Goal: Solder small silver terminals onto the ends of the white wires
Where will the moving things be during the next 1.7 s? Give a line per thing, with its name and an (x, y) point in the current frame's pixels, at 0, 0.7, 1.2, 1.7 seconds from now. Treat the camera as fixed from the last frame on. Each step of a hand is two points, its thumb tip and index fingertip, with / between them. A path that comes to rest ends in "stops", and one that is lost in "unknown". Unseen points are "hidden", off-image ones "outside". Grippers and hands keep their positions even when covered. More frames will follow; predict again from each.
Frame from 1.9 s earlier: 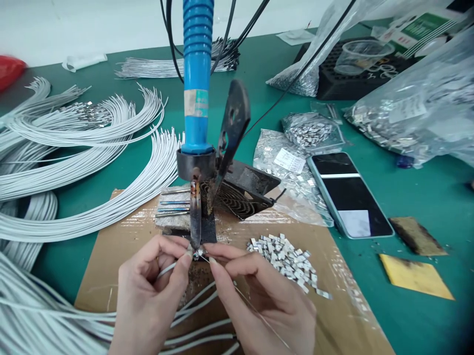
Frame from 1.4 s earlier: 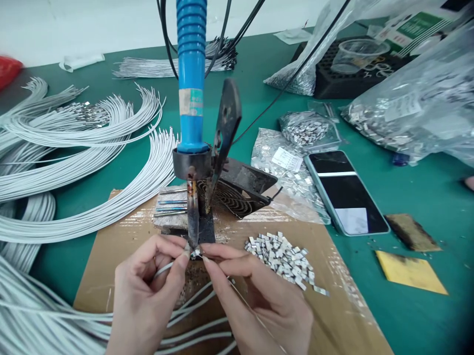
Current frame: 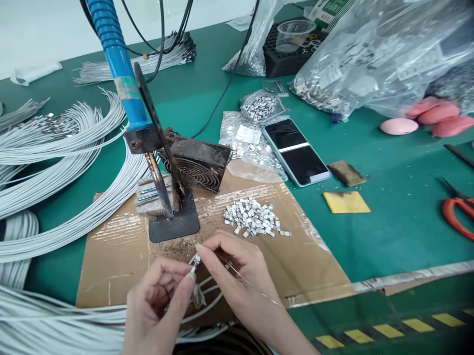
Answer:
white wire: (190, 273) (193, 320) (194, 324) (195, 313)
thin solder wire: (250, 284) (269, 333) (271, 339) (266, 334)
small silver terminal: (196, 259) (201, 302) (203, 305) (206, 298)
left hand: (201, 271)/(191, 280) (208, 323)/(194, 322) (206, 328)/(196, 324) (207, 311)/(199, 320)
right hand: (199, 245)/(205, 272) (202, 287)/(211, 314) (205, 289)/(214, 319) (210, 282)/(217, 315)

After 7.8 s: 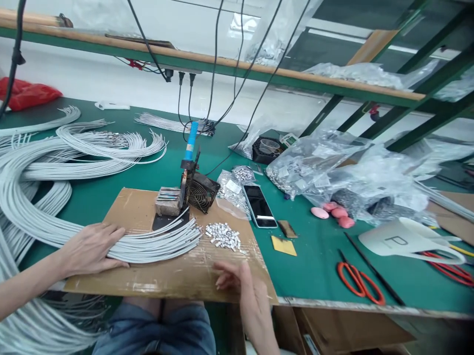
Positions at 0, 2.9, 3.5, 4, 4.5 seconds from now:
yellow sponge: (284, 246) (284, 246) (254, 234) (183, 217) (182, 222)
bundle of white wires: (104, 244) (137, 241) (128, 240) (112, 229) (112, 229)
thin solder wire: hidden hidden hidden (207, 220) (207, 231)
left hand: (127, 258)/(122, 240) (149, 260)/(146, 246) (145, 242)/(133, 239) (172, 216)/(175, 210) (173, 219)/(177, 218)
right hand: (243, 260)/(215, 265) (297, 242)/(304, 254) (259, 229)/(270, 233) (190, 214)/(193, 213) (190, 222)/(190, 219)

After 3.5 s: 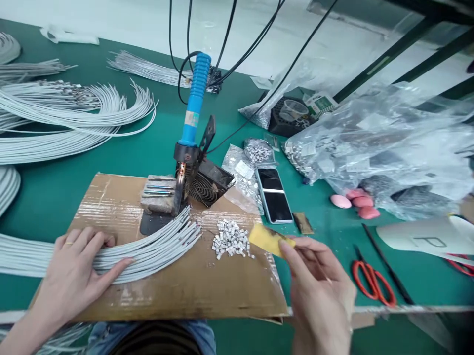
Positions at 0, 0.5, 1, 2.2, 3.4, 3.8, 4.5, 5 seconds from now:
yellow sponge: (270, 241) (177, 224) (177, 233) (324, 280) (311, 271) stops
bundle of white wires: (100, 261) (66, 261) (66, 261) (93, 258) stops
white wire: hidden hidden hidden hidden (61, 285) (78, 313) (67, 317) (77, 309)
thin solder wire: hidden (212, 234) (210, 247) hidden hidden (267, 301) (207, 286) (252, 277)
left hand: (128, 252)/(112, 248) (162, 224)/(166, 213) (162, 228)/(168, 226) (118, 283)/(131, 278) (111, 290)/(124, 284) (173, 333)/(183, 307) (173, 285)/(169, 306) (182, 310)/(188, 321)
right hand: (279, 239)/(291, 241) (186, 221)/(191, 220) (186, 230)/(187, 229) (329, 265)/(337, 272) (257, 297)/(231, 302) (290, 298)/(250, 297) (171, 286)/(170, 285) (221, 259)/(218, 272)

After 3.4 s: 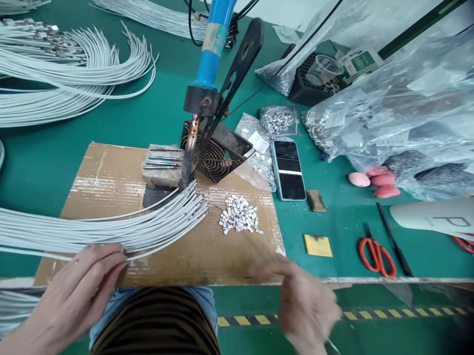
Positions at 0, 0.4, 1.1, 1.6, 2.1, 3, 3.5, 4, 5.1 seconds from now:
red-handled scissors: (375, 251) (375, 251) (375, 251) (375, 251) (375, 251) (375, 251) (374, 249) (295, 299) (216, 299)
white wire: (63, 258) (84, 284) (70, 291) (80, 282) (74, 286) (78, 287) (108, 291) (71, 301) (71, 294)
thin solder wire: hidden (280, 276) (216, 260) (267, 254) (231, 270) (227, 274) hidden hidden (243, 321)
small silver terminal: hidden hidden hidden (239, 234) (187, 252) (185, 254) (194, 265) (190, 265) (187, 264)
left hand: (116, 262)/(129, 257) (180, 299)/(189, 278) (181, 259)/(176, 278) (190, 281)/(196, 291) (186, 253)/(177, 271) (186, 254)/(175, 274) (199, 263)/(194, 275) (194, 262)/(193, 275) (193, 263)/(187, 267)
right hand: (270, 272)/(239, 275) (308, 275)/(260, 270) (178, 260)/(177, 259) (231, 235)/(228, 248) (198, 251)/(190, 250) (187, 258)/(179, 257) (385, 239)/(388, 247) (268, 273)/(281, 287) (202, 277)/(223, 307)

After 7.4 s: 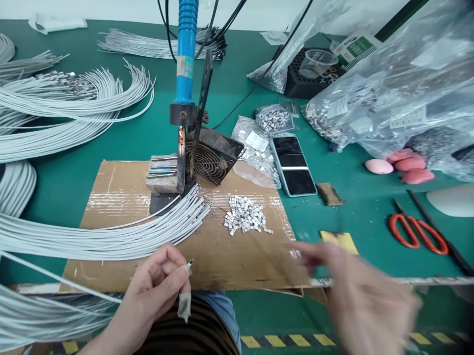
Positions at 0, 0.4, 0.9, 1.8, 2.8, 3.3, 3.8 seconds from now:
white wire: (89, 290) (89, 292) (92, 292) (93, 295) (108, 302) (81, 307) (87, 296)
thin solder wire: hidden (237, 289) (239, 288) (247, 291) hidden hidden hidden
small silver terminal: (190, 263) (190, 265) (194, 272) (199, 280) (201, 265) (192, 274) (194, 271)
left hand: (193, 260)/(183, 276) (191, 265)/(180, 278) (188, 271)/(189, 282) (191, 279)/(196, 290) (201, 259)/(201, 276) (192, 262)/(192, 280) (192, 261)/(192, 277)
right hand: (315, 242)/(290, 250) (194, 268)/(185, 269) (196, 271)/(191, 271) (204, 278)/(197, 291) unknown

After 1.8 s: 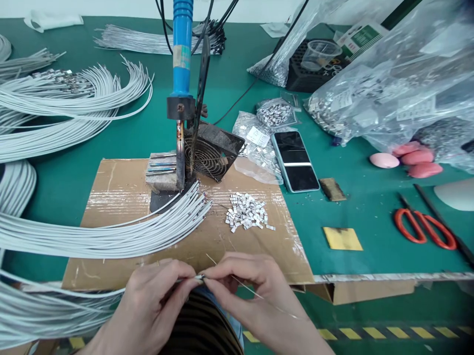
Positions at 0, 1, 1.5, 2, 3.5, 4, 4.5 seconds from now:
red-handled scissors: (419, 222) hidden hidden hidden (357, 246) (414, 223) (414, 223)
white wire: (93, 294) (108, 301) (81, 306) (86, 295) (81, 297) (86, 291) (88, 289)
thin solder wire: (248, 288) hidden hidden hidden hidden hidden (236, 278)
small silver terminal: (200, 277) (201, 263) (192, 271) (195, 268) (190, 268) (192, 262) (191, 260)
left hand: (192, 276)/(196, 287) (201, 256)/(202, 273) (192, 260)/(192, 278) (192, 258)/(192, 275) (190, 263)/(191, 272) (192, 255)/(186, 272) (190, 254)/(182, 276)

